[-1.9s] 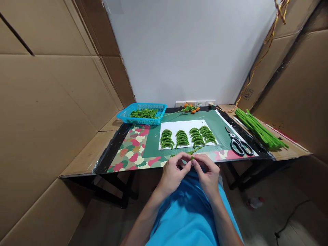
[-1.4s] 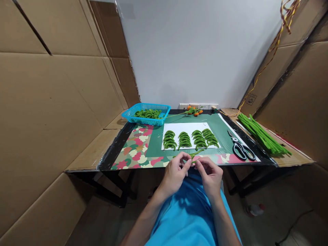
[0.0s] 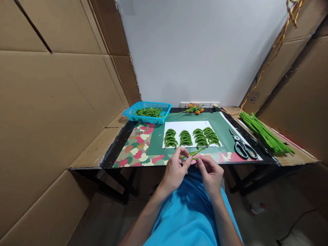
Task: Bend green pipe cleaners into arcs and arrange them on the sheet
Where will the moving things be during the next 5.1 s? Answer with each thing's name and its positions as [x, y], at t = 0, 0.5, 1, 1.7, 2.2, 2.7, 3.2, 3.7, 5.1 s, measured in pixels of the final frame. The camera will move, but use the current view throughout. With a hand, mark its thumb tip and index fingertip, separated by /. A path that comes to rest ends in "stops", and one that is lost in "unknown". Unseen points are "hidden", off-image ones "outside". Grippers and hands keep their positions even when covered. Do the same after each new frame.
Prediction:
left hand: [193, 156]/[189, 157] [195, 158]/[195, 156] [194, 158]/[195, 157] [193, 158]/[194, 156] [192, 157]/[193, 156] [192, 157]/[193, 157] [191, 157]/[194, 156] [191, 157]/[194, 156] [201, 156]/[200, 154]
right hand: [199, 160]/[195, 159] [200, 160]/[198, 155] [198, 161]/[198, 155] [198, 163]/[197, 158] [197, 163]/[195, 158] [196, 163]/[194, 158] [195, 164]/[195, 159] [195, 164]/[193, 159] [198, 162]/[202, 153]

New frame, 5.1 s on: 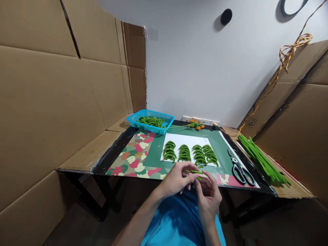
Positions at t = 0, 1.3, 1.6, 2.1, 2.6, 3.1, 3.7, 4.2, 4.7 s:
short green pipe cleaner piece: [197, 173] [198, 177] [197, 178] [198, 176] [202, 179] [201, 182] [201, 183] [202, 180] [201, 177]
left hand: [202, 174]/[200, 172] [200, 175]/[199, 175] [200, 174]/[199, 174] [201, 177]/[201, 176] [202, 177]/[201, 180] [202, 177]/[201, 183] [204, 183]/[203, 186] [202, 179]/[203, 181] [202, 178]/[202, 180]
right hand: [197, 180]/[202, 171] [199, 182]/[200, 174] [199, 182]/[201, 175] [199, 183]/[200, 175] [205, 183]/[205, 182] [203, 186]/[202, 184] [205, 183]/[205, 184] [203, 183]/[204, 180] [202, 180]/[202, 179]

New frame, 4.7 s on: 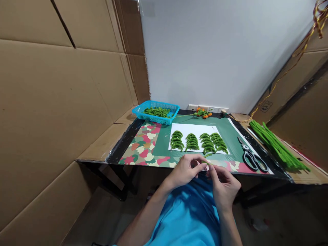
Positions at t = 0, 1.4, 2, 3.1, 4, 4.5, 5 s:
left hand: [210, 165]/[210, 166] [208, 159]/[204, 161] [210, 163]/[211, 162] [211, 165]/[210, 169] [210, 165]/[209, 165] [211, 164]/[209, 165] [209, 160]/[204, 160]
right hand: [210, 167]/[209, 166] [208, 165]/[207, 160] [212, 163]/[207, 163] [210, 166]/[207, 173] [210, 166]/[206, 169] [209, 165]/[205, 170] [207, 160]/[204, 166]

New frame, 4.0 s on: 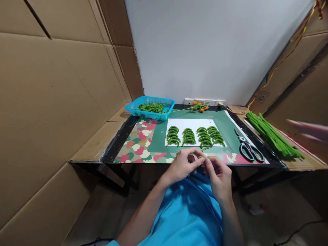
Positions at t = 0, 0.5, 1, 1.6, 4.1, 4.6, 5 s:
right hand: [206, 160]/[203, 164] [205, 160]/[202, 164] [203, 155]/[200, 161] [203, 154]/[201, 160] [204, 150]/[202, 158] stops

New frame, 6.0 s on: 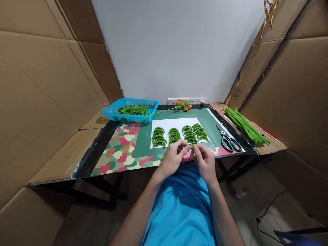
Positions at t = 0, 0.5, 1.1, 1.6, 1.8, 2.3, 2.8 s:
left hand: [192, 146]/[190, 150] [193, 149]/[193, 152] [193, 150]/[193, 153] [194, 152]/[193, 155] [194, 154]/[192, 158] [192, 157]/[197, 159] [193, 153]/[194, 158]
right hand: [194, 148]/[190, 150] [198, 153]/[192, 149] [197, 154]/[192, 146] [199, 156]/[192, 150] [199, 156]/[191, 153] [194, 151]/[197, 160] [197, 156]/[191, 154]

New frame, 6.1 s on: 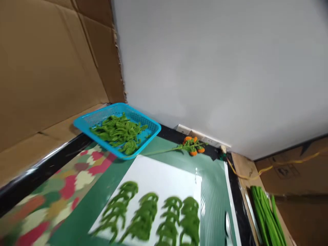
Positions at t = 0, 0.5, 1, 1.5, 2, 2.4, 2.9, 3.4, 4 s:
short green pipe cleaner piece: hidden hidden hidden [168, 202] [166, 208] [165, 207] [166, 207] [165, 216] hidden

